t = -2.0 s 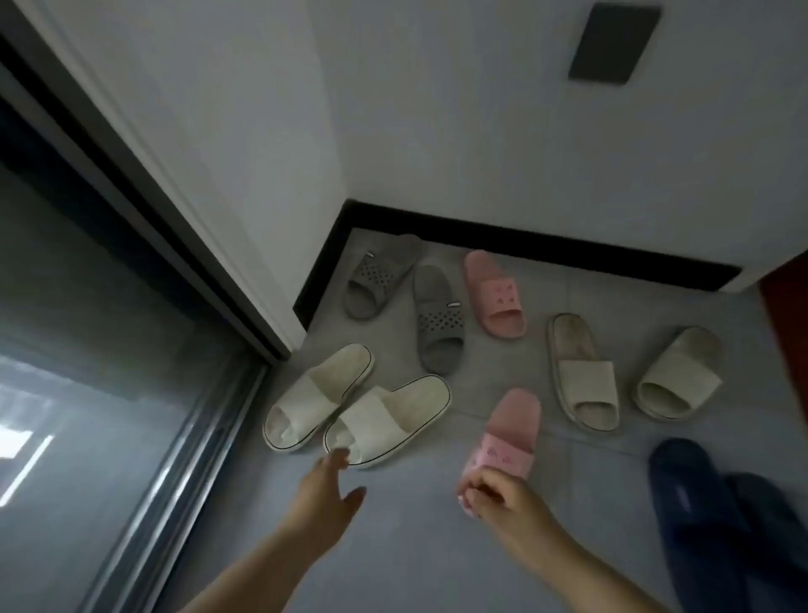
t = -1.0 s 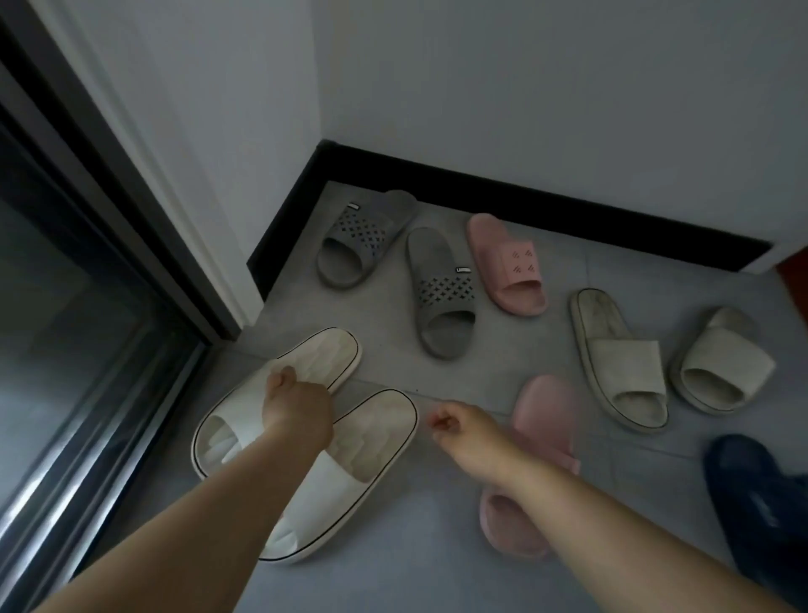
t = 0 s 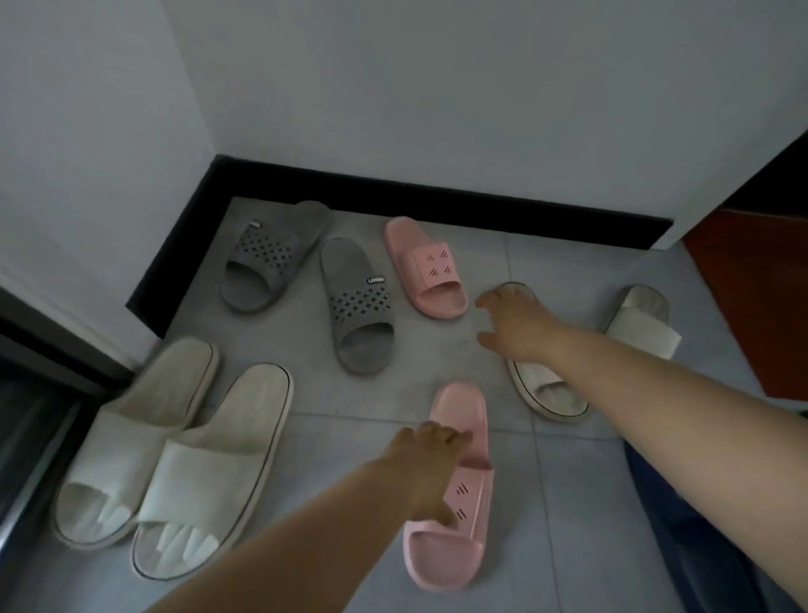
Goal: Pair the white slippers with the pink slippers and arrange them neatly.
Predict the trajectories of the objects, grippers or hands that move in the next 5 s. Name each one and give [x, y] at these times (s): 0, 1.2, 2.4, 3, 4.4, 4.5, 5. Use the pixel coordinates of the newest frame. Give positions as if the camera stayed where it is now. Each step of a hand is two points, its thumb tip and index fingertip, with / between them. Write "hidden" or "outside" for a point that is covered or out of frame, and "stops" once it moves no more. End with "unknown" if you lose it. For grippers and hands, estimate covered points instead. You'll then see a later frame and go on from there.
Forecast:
pink slipper: [452, 487] [422, 465] stops
pink slipper: [425, 267] [334, 476] [350, 462] [351, 470] [311, 420] stops
gray perforated slipper: [356, 305] [356, 305] [352, 300] [335, 281] [353, 277] stops
worn cream slipper: [540, 356] [540, 356] [540, 356] hidden [533, 349] [531, 348] [480, 342]
worn cream slipper: [641, 329] [641, 329] hidden hidden [628, 335] [600, 337] [544, 333]
left hand: [451, 511]/[466, 423] [276, 431]/[293, 419] [380, 489]/[386, 450] [381, 484]/[386, 449] [556, 380]/[560, 320] [550, 379]/[552, 318] [511, 370]/[509, 316]
right hand: [476, 333]/[477, 295] [340, 516]/[334, 422] [322, 318]/[328, 262] [290, 267]/[298, 248] [634, 366]/[648, 315] [618, 372]/[617, 314] [576, 372]/[584, 314]

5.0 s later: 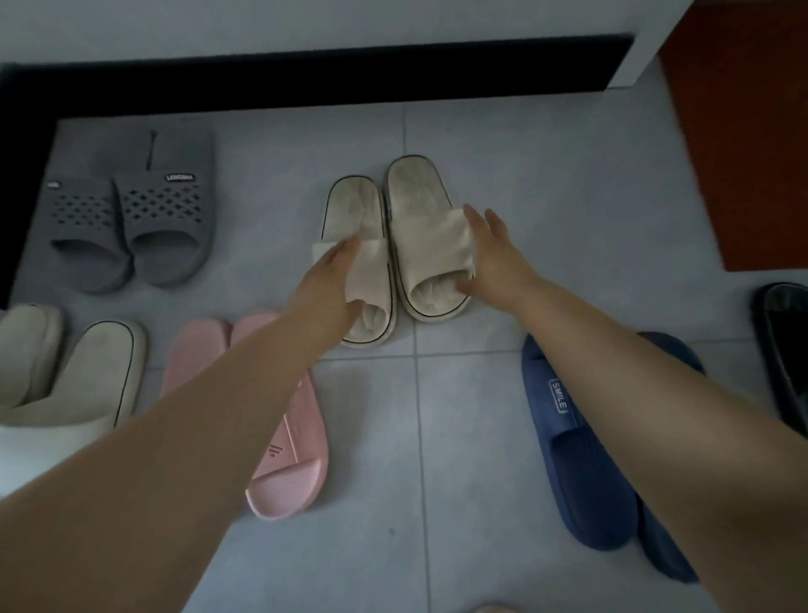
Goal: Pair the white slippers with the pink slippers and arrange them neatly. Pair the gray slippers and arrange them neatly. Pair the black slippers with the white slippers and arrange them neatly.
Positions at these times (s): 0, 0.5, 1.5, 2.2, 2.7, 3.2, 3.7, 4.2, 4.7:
large black slipper with white trim: [783, 354] [783, 354] [783, 354] outside outside stops
large black slipper with white trim: hidden outside outside outside outside [722, 408] [712, 393] stops
left hand: [361, 296]/[354, 229] [475, 482]/[476, 382] [579, 423]/[556, 339] outside [709, 312]/[709, 285] [761, 423]/[745, 365] outside outside outside
right hand: [455, 283]/[465, 207] [739, 600]/[727, 555] outside/[764, 446] outside outside outside outside outside outside

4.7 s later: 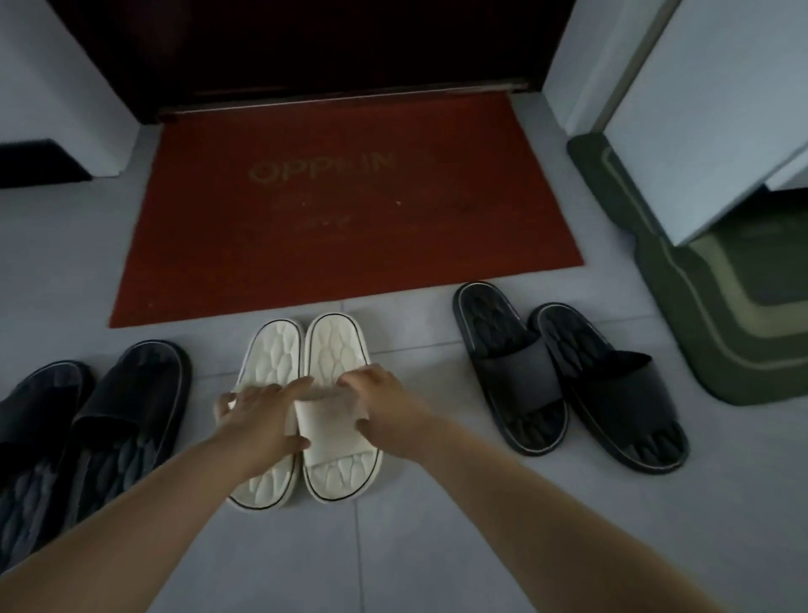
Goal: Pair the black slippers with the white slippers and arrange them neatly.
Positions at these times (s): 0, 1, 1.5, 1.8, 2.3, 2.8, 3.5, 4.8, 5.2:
small black slipper with white trim: [510, 367] [510, 367] [510, 367] [505, 365] [511, 386] [602, 360] [576, 396] [563, 360] [567, 366]
small black slipper with white trim: [610, 386] [598, 339] [430, 390] [435, 398] [443, 395] [534, 362] [606, 314] [626, 361] [627, 363]
left hand: [312, 432]/[310, 366] [394, 438]/[397, 390] [397, 432]/[367, 371] [418, 455]/[415, 396] [415, 460]/[422, 400] [391, 425]/[394, 371] [349, 410]/[338, 363] [329, 436]/[312, 376] [325, 439]/[319, 400]
right hand: [365, 416]/[341, 381] [593, 387]/[607, 349] [438, 430]/[436, 390] [509, 386]/[501, 337] [462, 425]/[467, 390] [564, 391]/[565, 348] [593, 346]/[597, 347] [570, 394]/[587, 380] [374, 455]/[358, 438]

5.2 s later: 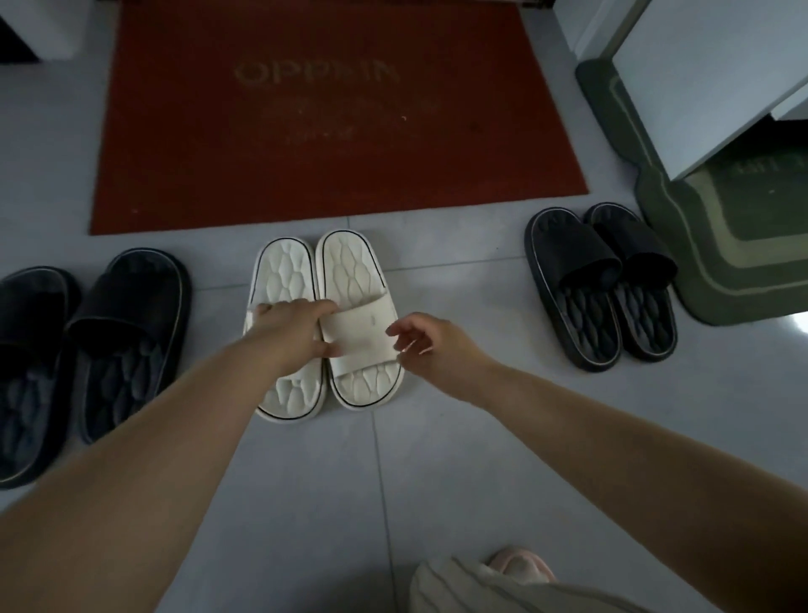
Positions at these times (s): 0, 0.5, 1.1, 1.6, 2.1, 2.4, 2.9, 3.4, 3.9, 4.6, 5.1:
large black slipper with white trim: [129, 341] [129, 341] [129, 341] [129, 341] [129, 341] [129, 341] [129, 341] [129, 341] [158, 351] [263, 319] [273, 326]
large black slipper with white trim: [32, 373] [32, 373] hidden hidden hidden hidden hidden outside [62, 365] [181, 345] [192, 344]
white quilted slipper: [285, 329] [455, 340] [444, 316] [459, 300] [460, 293] stops
white quilted slipper: [359, 319] [381, 306] [375, 315] [395, 313] [394, 311] [393, 309] [403, 308] stops
small black slipper with white trim: [573, 288] [573, 288] [573, 288] [573, 288] [570, 290] [562, 290] [566, 290] [525, 275] stops
small black slipper with white trim: [634, 279] [634, 279] [634, 279] [634, 279] [644, 268] [634, 267] [630, 261] [594, 276] stops
left hand: [347, 345]/[337, 311] [437, 300]/[436, 279] [413, 311]/[406, 286] [419, 325]/[418, 279] [438, 331]/[417, 275] [432, 341]/[414, 275] [398, 312]/[427, 281] [38, 369]/[60, 307] [28, 348]/[32, 293] [100, 333]/[126, 288] outside
right hand: [401, 356]/[385, 341] [459, 366]/[459, 357] [479, 309]/[464, 264] [488, 278]/[477, 246] [611, 305]/[597, 291] [596, 273]/[591, 277] [579, 287]/[601, 274] [161, 328]/[163, 303] [74, 371]/[99, 333] [184, 366]/[208, 309] outside

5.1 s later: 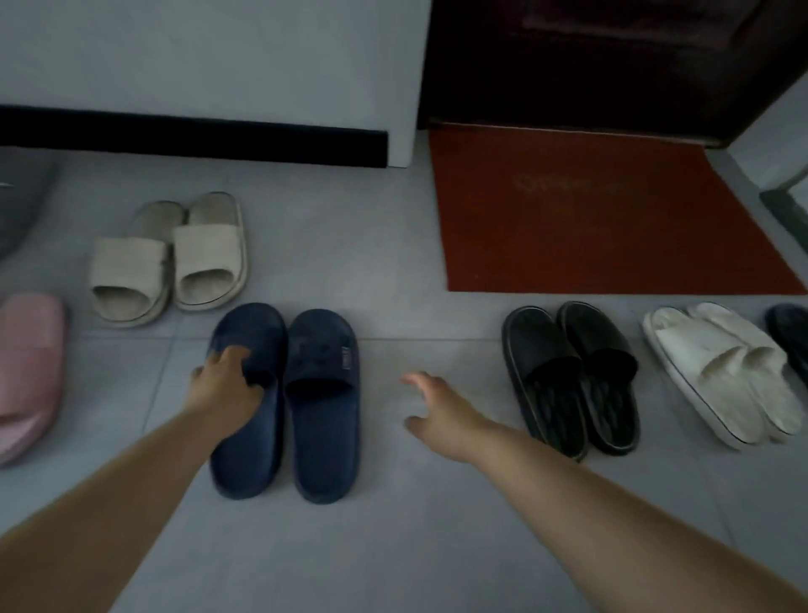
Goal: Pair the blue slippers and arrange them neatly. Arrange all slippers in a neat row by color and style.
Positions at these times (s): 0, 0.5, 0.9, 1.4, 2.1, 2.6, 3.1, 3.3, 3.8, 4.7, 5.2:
worn cream slipper: [135, 263] [135, 263] [135, 263] [135, 263] [135, 263] [135, 263] [135, 263] [135, 263] [135, 263] [175, 326] [285, 387]
worn cream slipper: [211, 252] [211, 252] [211, 252] [211, 252] [211, 252] [211, 252] [211, 252] [211, 252] [211, 252] [213, 275] [211, 400]
navy blue slipper: [247, 399] [301, 384] [382, 361] [359, 383] [350, 391] [382, 395] [398, 386] stops
navy blue slipper: [323, 404] [368, 392] [428, 385] [422, 386] [421, 392] [444, 389] [461, 376] [460, 377] [443, 360] stops
left hand: [253, 385]/[245, 349] [261, 391]/[269, 352] [339, 390]/[338, 343] [328, 370]/[337, 321] [319, 378]/[335, 329] [355, 376]/[372, 339] [354, 372]/[375, 325] [307, 316]/[331, 281] [155, 279]/[128, 240] [199, 293]/[192, 281] [265, 383]/[261, 380]
right hand: [404, 416]/[403, 375] [366, 413]/[386, 367] [430, 404]/[442, 373] [429, 395]/[448, 355] [421, 387]/[427, 375] [412, 407]/[439, 369] [416, 398]/[449, 360] [414, 406]/[447, 370] [288, 341]/[321, 313] [302, 339]/[286, 326] [278, 376]/[292, 327]

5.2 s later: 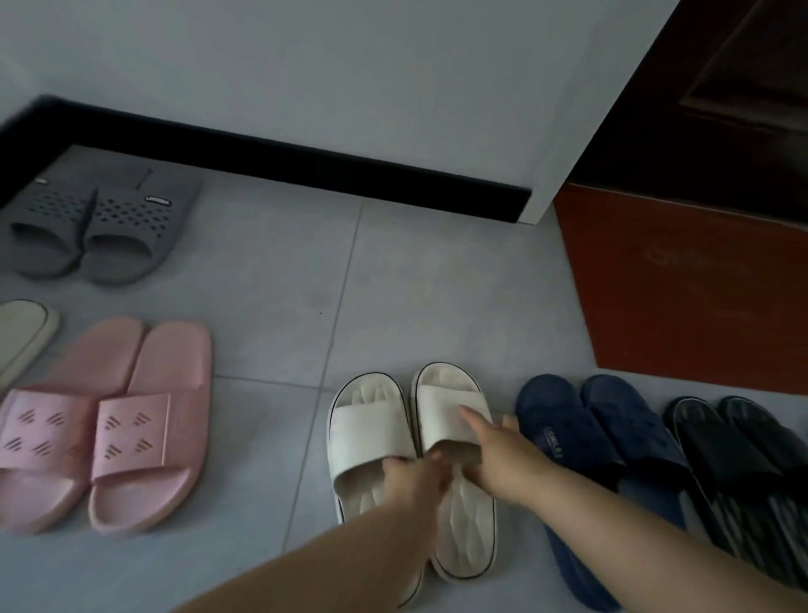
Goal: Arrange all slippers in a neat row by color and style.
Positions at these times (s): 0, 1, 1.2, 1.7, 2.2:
pink slipper: [154, 425] [154, 425] [154, 425] [129, 473] [61, 409]
pink slipper: [63, 423] [63, 423] [63, 423] [85, 387] [107, 405]
worn cream slipper: [454, 468] [437, 472] [420, 450] stops
left hand: [446, 466]/[436, 460] [303, 510]/[347, 491] [94, 419]/[150, 406] outside outside
right hand: [452, 455]/[458, 395] [428, 454]/[441, 399] [175, 446]/[202, 386] [79, 408]/[100, 406] [34, 384]/[100, 371]

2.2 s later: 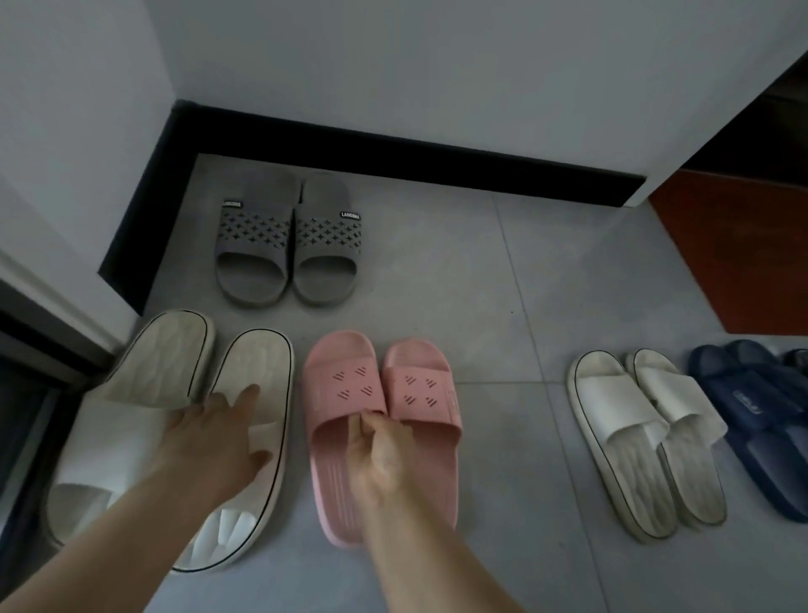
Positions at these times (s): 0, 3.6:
large white slipper with black trim: [240, 449] [343, 440]
pink slipper: [343, 436] [494, 441]
pink slipper: [423, 427] [531, 405]
left hand: [277, 438]/[256, 369] [330, 426]/[311, 374]

